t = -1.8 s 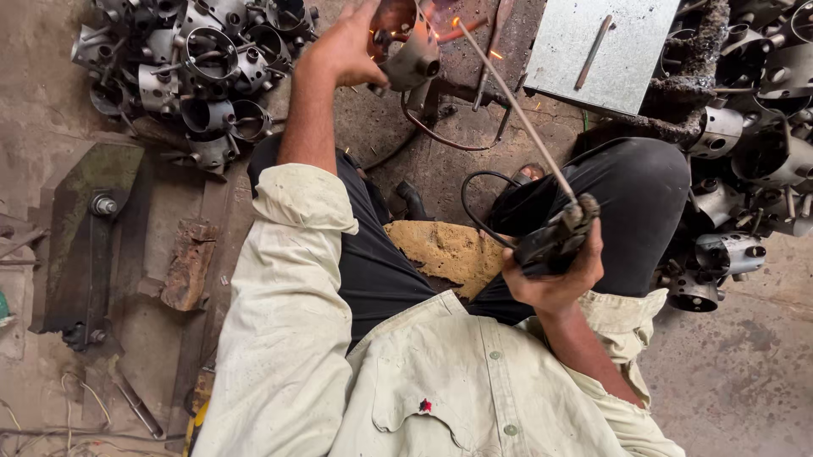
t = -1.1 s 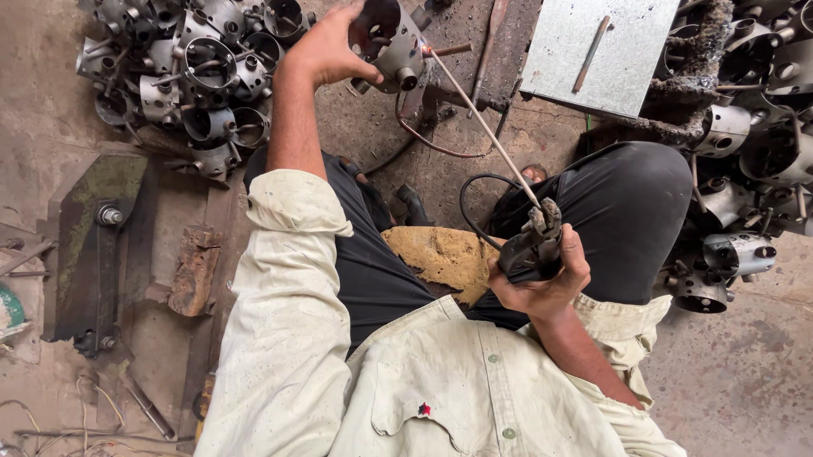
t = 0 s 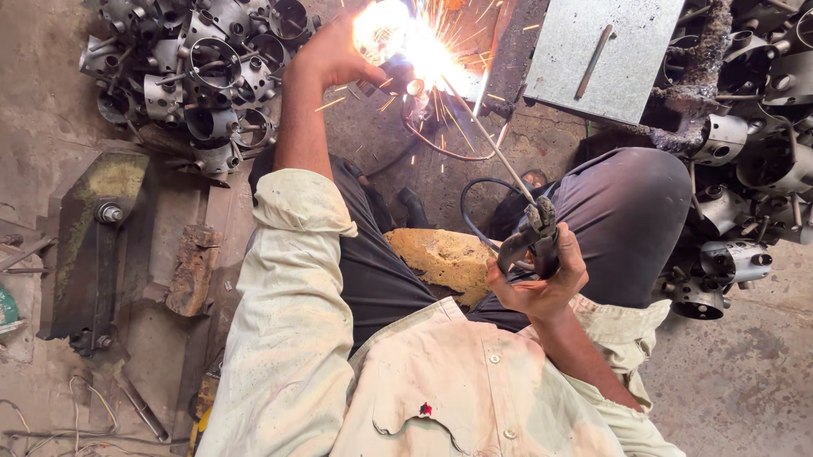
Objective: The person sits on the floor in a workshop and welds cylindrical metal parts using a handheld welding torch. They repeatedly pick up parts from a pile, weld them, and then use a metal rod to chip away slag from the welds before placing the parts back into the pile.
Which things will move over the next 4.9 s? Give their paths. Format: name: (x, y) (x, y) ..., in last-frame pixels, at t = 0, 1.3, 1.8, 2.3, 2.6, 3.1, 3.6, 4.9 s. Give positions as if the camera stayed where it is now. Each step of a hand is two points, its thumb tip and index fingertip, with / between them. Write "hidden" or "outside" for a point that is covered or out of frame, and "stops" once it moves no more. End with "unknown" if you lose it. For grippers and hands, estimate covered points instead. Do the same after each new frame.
left hand: (383, 83)/(382, 13) (384, 81)/(377, 1) (385, 80)/outside (385, 86)/(363, 1) (385, 87)/(361, 2) (383, 86)/(370, 4) (382, 85)/outside (379, 85)/outside
right hand: (493, 261)/(565, 227) (501, 256)/(569, 226) (499, 261)/(536, 216) (505, 252)/(569, 225) (502, 252)/(568, 222) stops

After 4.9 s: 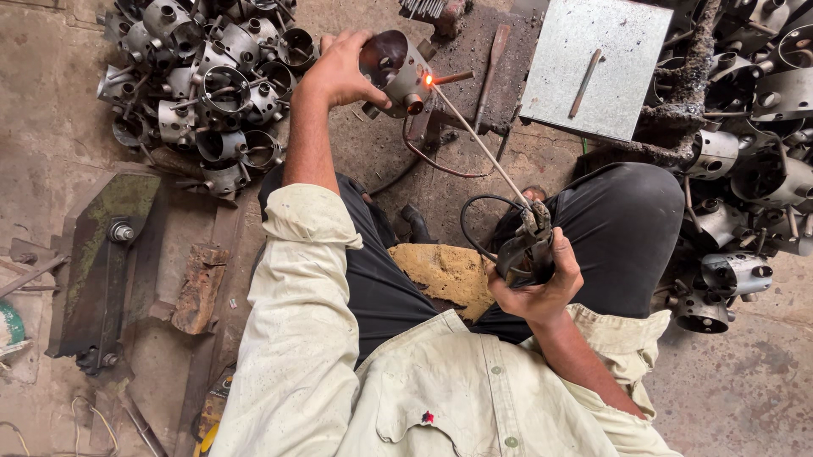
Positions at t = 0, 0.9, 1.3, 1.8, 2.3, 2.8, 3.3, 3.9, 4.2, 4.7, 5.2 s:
black welding electrode holder with rod: (527, 249) (527, 244) (556, 246) (748, 248) (702, 261) (681, 268) (682, 272) (759, 238) (566, 241) (525, 218) (522, 217)
perforated metal cylinder with pegs: (395, 71) (396, 68) (397, 70) (395, 68) (406, 75) (428, 83) (434, 90) (408, 68) (405, 67) (404, 72) (405, 74)
left hand: (382, 110)/(365, 32) (379, 104)/(376, 35) (384, 107)/(366, 30) (384, 107)/(366, 28) (404, 109)/(369, 25) (404, 53)/(403, 47) (395, 105)/(402, 102) (404, 66)/(405, 53) (386, 81)/(394, 62) (386, 83)/(390, 72) (379, 83)/(390, 71)
right hand: (499, 263)/(560, 231) (494, 259)/(559, 227) (514, 255)/(586, 238) (789, 273)/(746, 231) (740, 274)/(697, 244) (703, 251)/(672, 259) (706, 249)/(680, 251) (757, 251)/(799, 224) (526, 255)/(605, 238) (491, 240)/(549, 205) (489, 235)/(545, 199)

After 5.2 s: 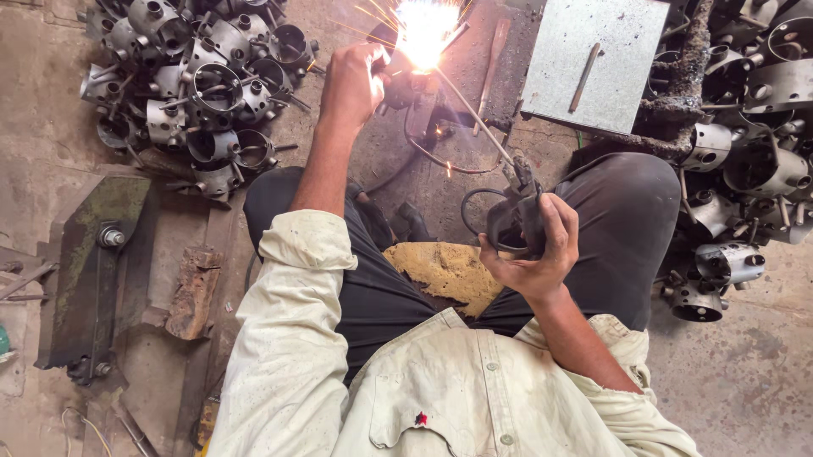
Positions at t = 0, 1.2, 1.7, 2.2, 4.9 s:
black welding electrode holder with rod: (521, 216) (520, 213) (533, 219) (522, 218) (615, 301)
right hand: (487, 234)/(545, 198) (485, 233)/(543, 195) (493, 235)/(569, 212) (487, 237)/(546, 206) (635, 294)/(612, 296)

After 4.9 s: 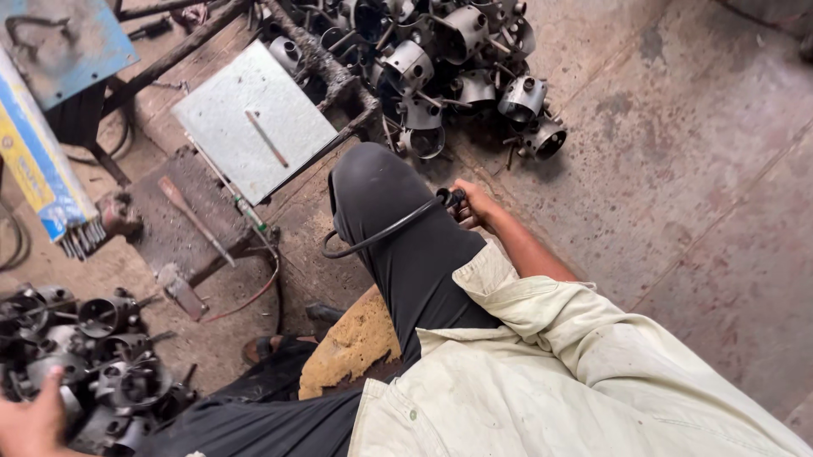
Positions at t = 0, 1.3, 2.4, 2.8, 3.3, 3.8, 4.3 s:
perforated metal cylinder with pegs: (406, 66) (400, 67) (387, 88) (202, 111) (117, 335) (142, 306) (118, 323)
flat rusty metal chisel: (194, 218) (194, 218) (194, 218) (194, 218) (194, 218) (194, 218) (152, 220)
right hand: (454, 182)/(449, 198) (395, 84)/(419, 55) (415, 72)/(395, 68) (276, 111)/(251, 103) (165, 298)/(159, 291) (187, 241)/(195, 227) (163, 223)/(145, 221)

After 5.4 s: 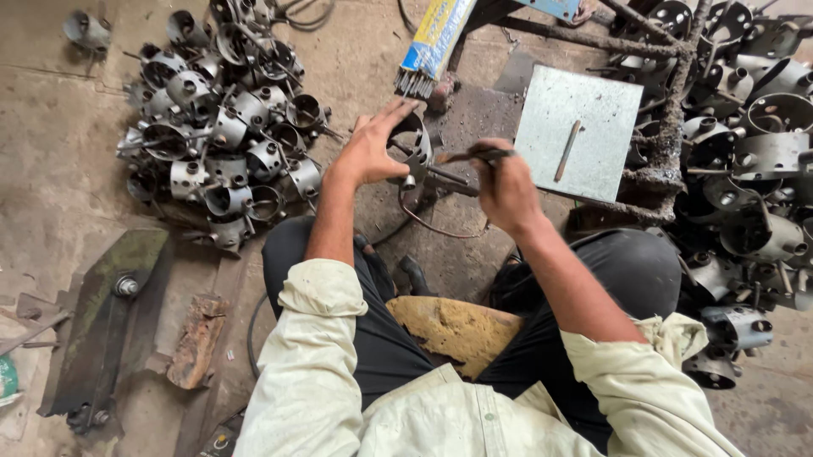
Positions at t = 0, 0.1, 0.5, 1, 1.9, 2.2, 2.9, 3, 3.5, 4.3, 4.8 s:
flat rusty metal chisel: (483, 155) (492, 149) (469, 158) (465, 154) (489, 156) (476, 169) (494, 139) (526, 124) (532, 121) (478, 160) (460, 151)
left hand: (401, 170)/(413, 96) (401, 172)/(414, 98) (403, 173)/(414, 100) (402, 171)/(411, 99) (401, 172)/(407, 100) (399, 170)/(406, 100) (405, 170)/(388, 108) (407, 154)/(370, 111) (410, 189)/(409, 125) (411, 127)/(363, 110) (411, 128)/(361, 110)
right hand: (480, 160)/(480, 147) (484, 157)/(482, 142) (474, 159)/(469, 154) (472, 155)/(467, 149) (478, 162)/(467, 150) (465, 168)/(457, 158) (491, 145)/(482, 141) (522, 124)/(513, 122) (530, 116)/(524, 112) (485, 168)/(485, 156) (467, 163)/(466, 157)

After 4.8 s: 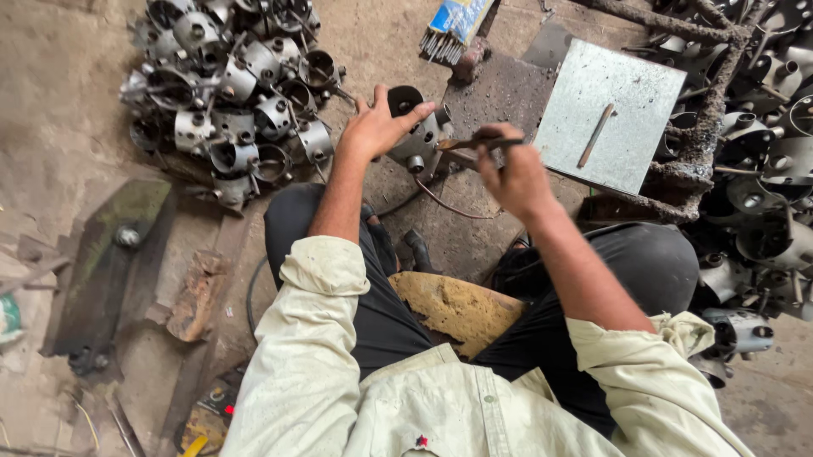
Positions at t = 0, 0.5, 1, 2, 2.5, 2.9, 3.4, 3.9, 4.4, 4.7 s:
black welding electrode holder with rod: hidden hidden hidden hidden (799, 318) (555, 295) (519, 286) stops
perforated metal cylinder with pegs: (413, 128) (419, 130) (417, 131) (420, 118) (418, 112) (419, 111) stops
flat rusty metal chisel: (484, 142) (511, 106) (503, 111) (574, 120) stops
left hand: (429, 109)/(377, 83) (421, 163)/(395, 82) (410, 166)/(395, 85) (410, 158)/(393, 69) (409, 152)/(392, 59) (411, 150)/(390, 58) (411, 149)/(388, 58) (413, 151)/(389, 58) (415, 140)/(400, 51) (412, 148)/(393, 56)
right hand: (487, 153)/(486, 146) (513, 125)/(508, 107) (551, 161)/(510, 110) (672, 330)/(644, 333) outside (519, 304)/(595, 265) (487, 298)/(547, 257) stops

